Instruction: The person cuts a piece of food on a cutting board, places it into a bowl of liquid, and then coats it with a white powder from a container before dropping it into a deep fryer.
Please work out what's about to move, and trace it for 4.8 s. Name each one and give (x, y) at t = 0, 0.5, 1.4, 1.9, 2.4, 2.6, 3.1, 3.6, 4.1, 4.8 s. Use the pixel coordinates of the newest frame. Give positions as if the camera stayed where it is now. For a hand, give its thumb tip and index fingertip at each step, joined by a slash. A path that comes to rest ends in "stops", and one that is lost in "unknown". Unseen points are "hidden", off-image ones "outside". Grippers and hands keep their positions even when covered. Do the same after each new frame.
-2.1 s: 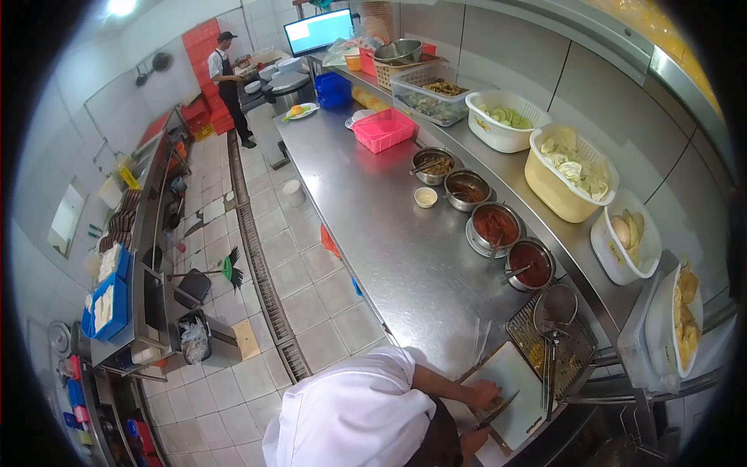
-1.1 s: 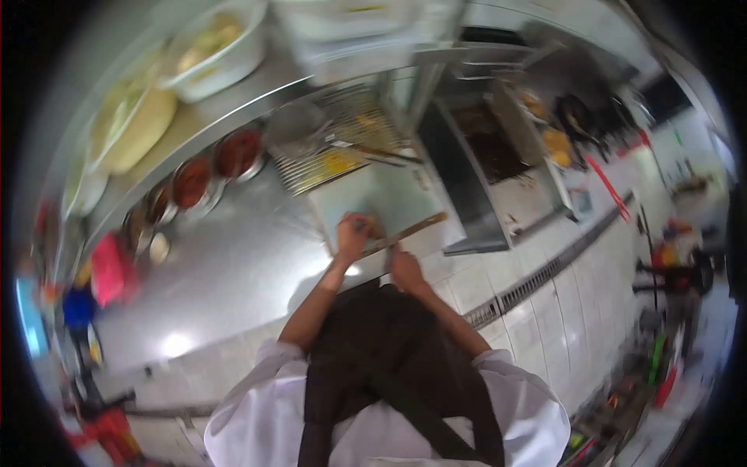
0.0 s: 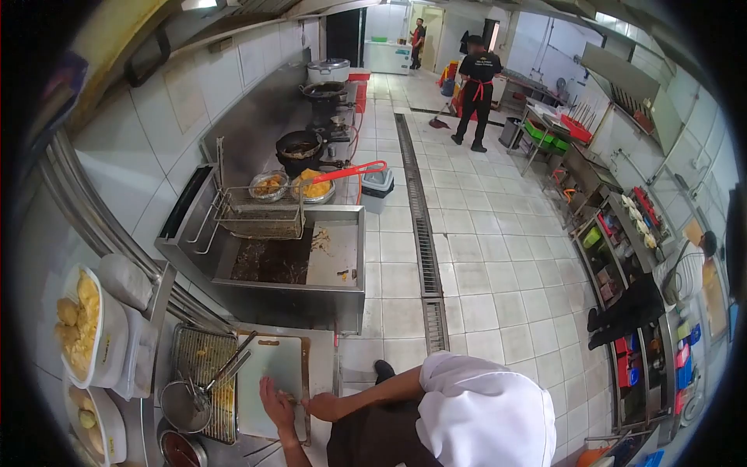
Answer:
black-handled kitchen knife: (301, 402) (298, 404) (298, 404) (295, 403) (301, 399) (303, 396) (315, 397) (313, 390) (314, 388) (303, 405)
piece of browned meat: hidden hidden hidden hidden hidden hidden hidden (276, 412) (282, 419) (290, 430)
left hand: (281, 390)/(273, 378) (289, 380)/(284, 367) (286, 379)/(280, 364) (285, 385)/(284, 377) (289, 391)/(288, 390) (287, 389)/(287, 388) (271, 392)/(263, 383) (285, 410)/(274, 404) (275, 403)/(271, 404) (293, 431)/(281, 422)
right hand: (316, 407)/(310, 400) (310, 409)/(305, 402) (311, 408)/(309, 403) (308, 407)/(307, 402) (311, 403)/(309, 398) (321, 403)/(319, 398) (336, 399)/(332, 392) (330, 397)/(328, 387) (328, 395)/(325, 389) (322, 408)/(318, 399)

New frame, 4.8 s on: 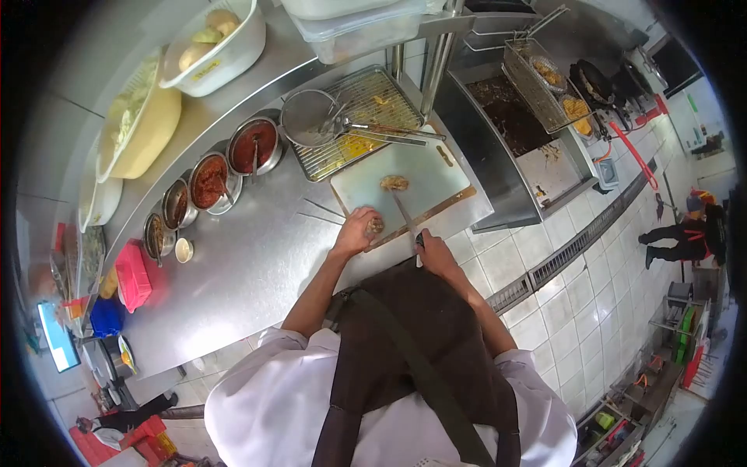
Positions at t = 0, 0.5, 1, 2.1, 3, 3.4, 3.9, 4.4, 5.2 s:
black-handled kitchen knife: (410, 224) (406, 219) (389, 220) (397, 219) (396, 221) (392, 223) (387, 223) (396, 227) (417, 231)
piece of browned meat: (375, 226) (375, 222) (379, 211) (378, 204) (378, 211) (377, 211) (377, 211) (378, 209) (399, 196)
left hand: (374, 229)/(379, 214) (376, 218)/(378, 209) (376, 215)/(375, 206) (379, 211)/(377, 206) (372, 216)/(368, 209) (370, 216)/(369, 212) (371, 216)/(368, 211) (371, 214)/(367, 208) (383, 184)/(392, 170)
right hand: (418, 245)/(425, 235) (414, 239)/(422, 230) (406, 236)/(408, 228) (411, 229)/(414, 225) (419, 237)/(419, 228) (411, 237)/(411, 225) (403, 235)/(403, 227) (416, 243)/(415, 231) (430, 252)/(436, 240)

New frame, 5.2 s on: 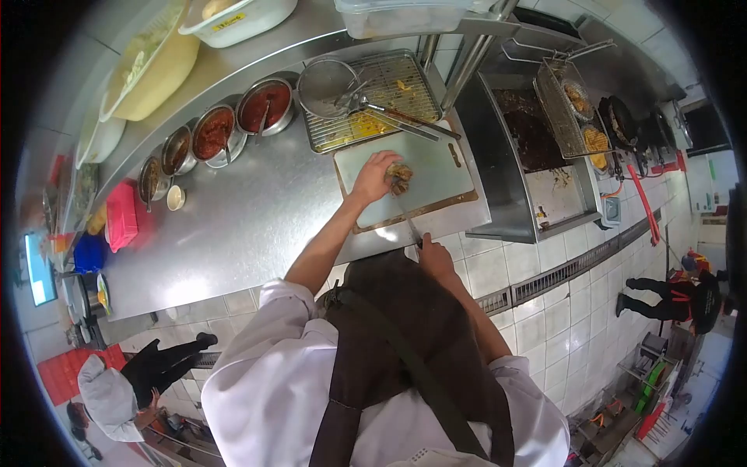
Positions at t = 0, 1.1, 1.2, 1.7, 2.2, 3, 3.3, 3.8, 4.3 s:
black-handled kitchen knife: (411, 224) (392, 202) (391, 202) (392, 208) (389, 201) (391, 200) (386, 194) (401, 214) (393, 210)
piece of browned meat: (399, 172) (379, 192) stops
left hand: (387, 170)/(399, 158) (380, 195)/(379, 183) (380, 194)/(378, 186) (378, 193)/(377, 185) (378, 191)/(376, 184) (378, 190)/(377, 182) (379, 189)/(378, 181) (381, 189)/(377, 180) (376, 194)/(372, 186)
right hand: (420, 248)/(428, 237) (400, 222)/(408, 213) (400, 221)/(407, 210) (401, 228)/(406, 217) (400, 218)/(403, 210) (401, 215)/(404, 208) (398, 209)/(401, 201) (413, 235)/(418, 224) (407, 228)/(409, 217)

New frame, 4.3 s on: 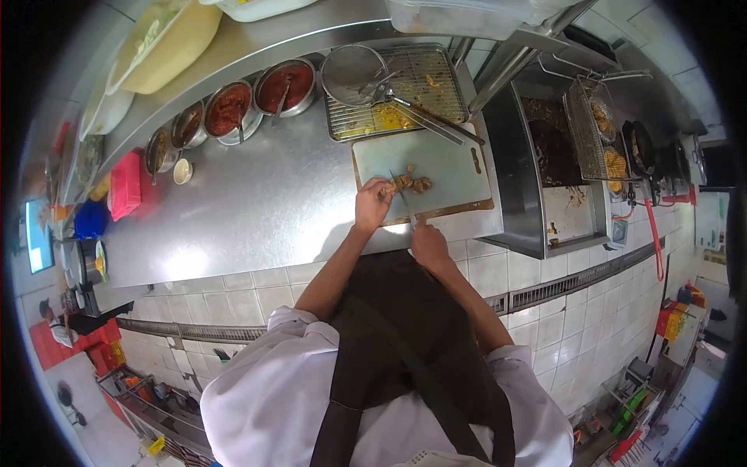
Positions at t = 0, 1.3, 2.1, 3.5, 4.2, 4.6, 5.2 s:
black-handled kitchen knife: (409, 210) (407, 212) (400, 206) (396, 199) (397, 203) (402, 216) (408, 218)
right hand: (420, 230)/(424, 219) (416, 230)/(421, 220) (410, 228)/(417, 218) (406, 220)/(410, 211) (405, 221)/(410, 214) (413, 240)/(417, 232) (414, 243)/(425, 234)

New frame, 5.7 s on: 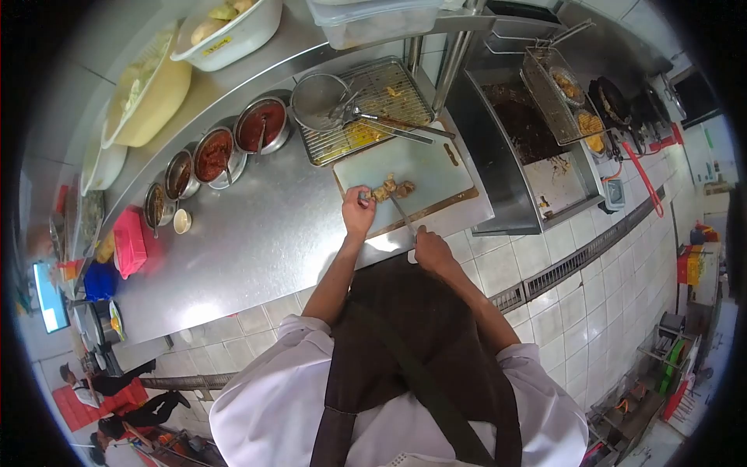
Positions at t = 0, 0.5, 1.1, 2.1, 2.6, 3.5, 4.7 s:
black-handled kitchen knife: (405, 217) (413, 208) (424, 203) (425, 188) (413, 210) (424, 188) (424, 188)
piece of browned meat: (379, 193) (380, 192) (380, 192) (387, 191) (383, 192) (393, 188) (373, 235)
left hand: (373, 196)/(367, 188) (374, 197)/(368, 184) (373, 198)/(369, 184) (386, 197)/(375, 175) (375, 200)/(371, 183) (382, 189)/(380, 178) (359, 228)/(367, 227)
right hand: (421, 241)/(424, 233) (420, 231)/(429, 221) (432, 219)/(438, 213) (437, 202)/(443, 191) (427, 223)/(430, 212) (420, 195)/(427, 172) (378, 146)/(384, 145)

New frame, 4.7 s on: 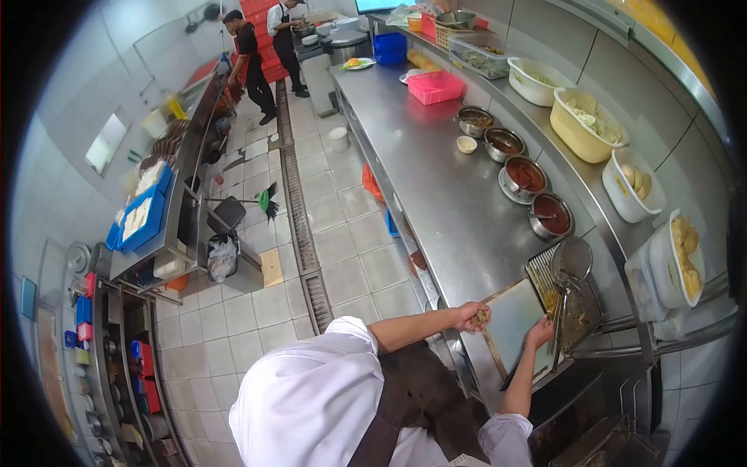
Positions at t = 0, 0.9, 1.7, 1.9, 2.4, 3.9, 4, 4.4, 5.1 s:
piece of browned meat: (482, 316) (489, 341) (514, 326) (512, 321) (505, 327) (417, 330) (397, 325) (339, 302) (327, 297)
left hand: (488, 304)/(489, 311) (497, 325)/(503, 332) (518, 307)/(521, 314) (516, 304)/(518, 312) (511, 309)/(514, 316) (431, 316)/(436, 322) (410, 309)/(417, 315) (348, 285)/(355, 290) (336, 283)/(342, 288)
right hand: (545, 313)/(545, 317) (489, 336)/(490, 331) (528, 324)/(527, 318) (519, 340)/(522, 333) (523, 345)/(528, 339) (440, 337)/(444, 331) (428, 336)/(432, 332) (443, 317)/(442, 322) (459, 341)/(455, 336)

